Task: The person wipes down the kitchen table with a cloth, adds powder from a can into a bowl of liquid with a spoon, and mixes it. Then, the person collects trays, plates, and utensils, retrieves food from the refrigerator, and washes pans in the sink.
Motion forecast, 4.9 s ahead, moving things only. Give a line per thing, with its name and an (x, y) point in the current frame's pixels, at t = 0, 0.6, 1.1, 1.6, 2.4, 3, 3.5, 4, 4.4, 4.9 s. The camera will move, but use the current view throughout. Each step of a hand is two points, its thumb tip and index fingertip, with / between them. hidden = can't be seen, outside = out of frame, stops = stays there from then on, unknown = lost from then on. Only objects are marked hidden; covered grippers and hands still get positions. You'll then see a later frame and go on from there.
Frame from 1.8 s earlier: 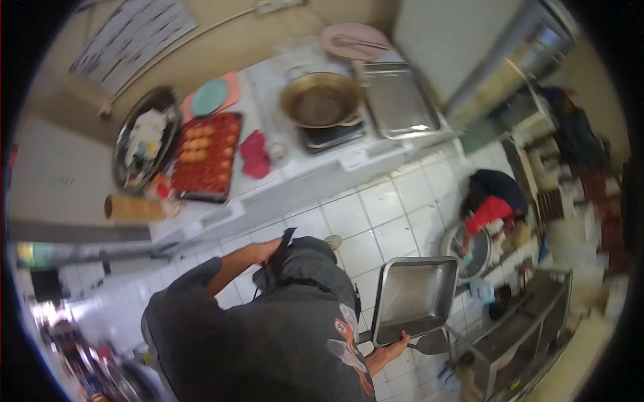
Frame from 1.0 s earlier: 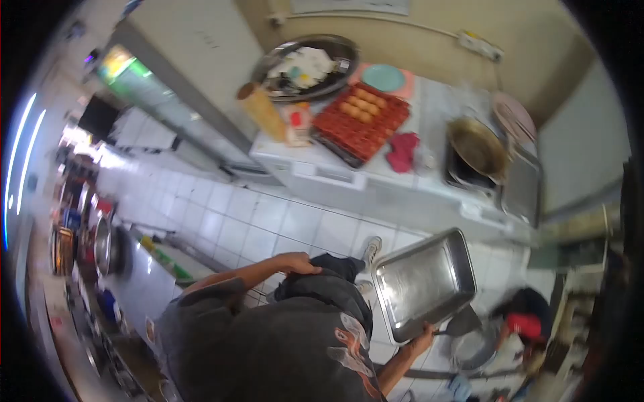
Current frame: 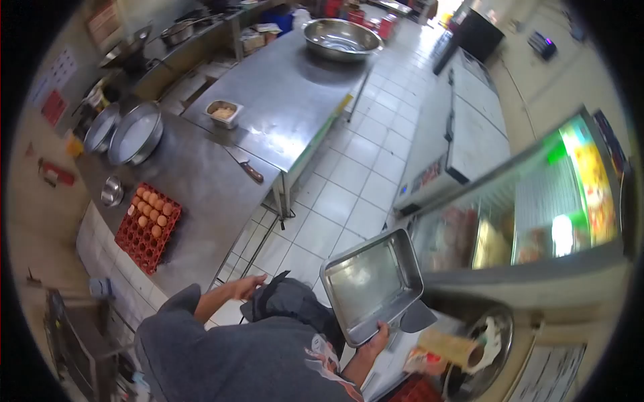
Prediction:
deep rectangular steel tray: (372, 283) (382, 203) (402, 150) (414, 109) (412, 79) (415, 65) (403, 43) (360, 52) (333, 78) (303, 87)
solid dark spatula: (416, 318) (432, 205) (442, 145) (446, 108) (440, 74) (439, 62) (423, 34) (369, 20) (338, 43) (309, 55)
left hand: (267, 273)/(270, 290) (294, 267)/(303, 275) (361, 188)/(352, 185) (392, 128)/(385, 127) (395, 106)/(391, 113) (383, 73)/(377, 77) (374, 51)/(374, 56) (387, 71)/(384, 76) (351, 85)/(349, 91) (305, 94)/(308, 103)
right hand: (380, 321)/(379, 318) (412, 223)/(411, 224) (429, 163)/(428, 163) (433, 118)/(430, 122) (434, 84)/(434, 85) (432, 69)/(431, 71) (421, 44)/(418, 46) (381, 33)/(377, 34) (353, 56)/(347, 57) (321, 68)/(322, 67)

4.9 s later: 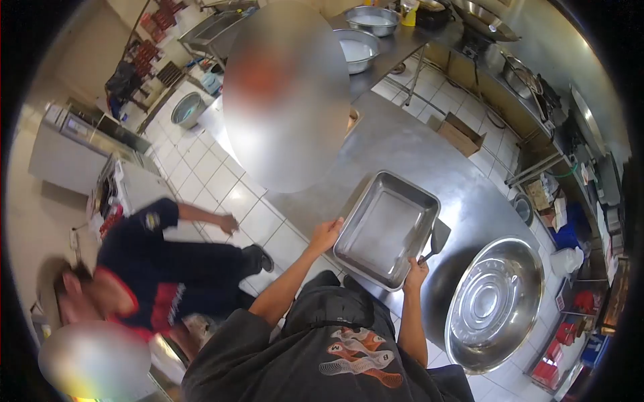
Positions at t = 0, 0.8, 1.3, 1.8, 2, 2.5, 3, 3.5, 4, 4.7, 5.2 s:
deep rectangular steel tray: (387, 229) (383, 210) (378, 193) (357, 146) (355, 138) (368, 126) (365, 121) stops
solid dark spatula: (439, 238) (425, 227) (418, 213) (398, 162) (401, 174) (379, 242) (370, 287) (263, 338) (159, 277) (134, 286) (120, 291)
small steel container of food: (351, 121) (345, 122) (306, 101) (298, 107) stops
left hand: (341, 219)/(339, 227) (350, 131)/(332, 103) (310, 108)/(294, 85) (311, 109)/(299, 90) (326, 153)/(332, 140) (341, 141)/(343, 131) (338, 146)/(342, 133) (286, 275)/(296, 278) (263, 258)/(272, 259) (237, 243)/(246, 241) (233, 238)/(242, 235)
right hand: (408, 256)/(412, 259) (405, 228)/(407, 238) (396, 207)/(393, 222) (375, 153)/(373, 170) (378, 167)/(376, 181) (354, 241)/(360, 247) (338, 294)/(344, 301) (235, 327)/(236, 329) (146, 266)/(143, 266) (96, 288)/(95, 289) (93, 284)/(90, 284)

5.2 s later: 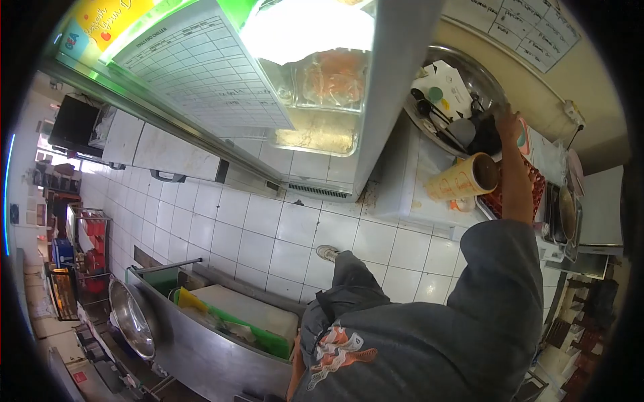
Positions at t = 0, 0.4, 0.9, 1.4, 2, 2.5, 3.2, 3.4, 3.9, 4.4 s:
gray slotted spatula: hidden hidden hidden hidden (457, 75) (484, 243) outside outside outside outside
left hand: (307, 322)/(307, 322) (327, 324)/(327, 324) (375, 323)/(372, 324) (403, 322)/(401, 324) (418, 325)/(415, 327) (450, 329)/(448, 331) (475, 365)/(475, 364) (475, 374)/(475, 372) (467, 401)/(467, 397) outside
right hand: (504, 113)/(509, 105) (503, 133)/(504, 129) (453, 132)/(452, 127) (451, 123)/(450, 118) (472, 91)/(471, 83) (525, 169)/(508, 153) outside outside outside outside

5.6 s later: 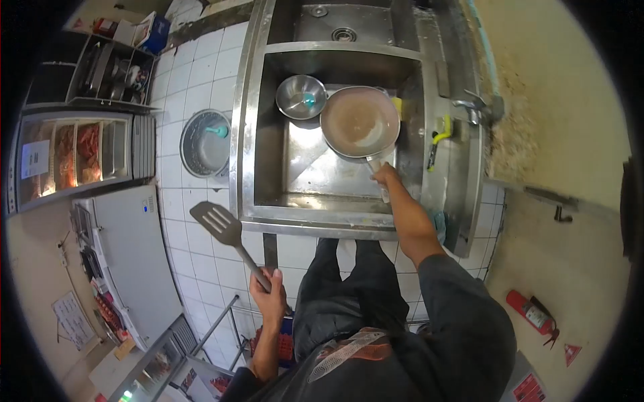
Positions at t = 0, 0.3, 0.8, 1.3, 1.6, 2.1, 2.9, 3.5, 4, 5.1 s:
gray slotted spatula: (223, 228) (217, 232) (251, 165) (290, 117) (317, 110) (322, 91) (296, 100) (232, 146) (174, 244) (134, 250)
pink frying pan: (359, 122) (361, 118) (374, 118) (369, 99) (350, 81) (362, 59) (356, 136) (364, 124) (353, 118) (247, 85)
left hand: (275, 273)/(268, 280) (277, 264)/(273, 273) (284, 220)/(281, 226) (304, 145)/(306, 150) (332, 118)/(331, 121) (332, 120)/(335, 125) (293, 162)/(292, 155) (236, 223)/(249, 236) (201, 291)/(208, 298) (143, 269)/(149, 273)
right hand: (372, 177)/(382, 170) (371, 174)/(373, 177) (389, 181)/(395, 177) (386, 206)/(396, 204) (382, 213)/(393, 208) (385, 208)/(403, 198) (369, 245)/(369, 258) (379, 163)/(379, 177) (374, 182)/(377, 182) (245, 146)/(238, 153)

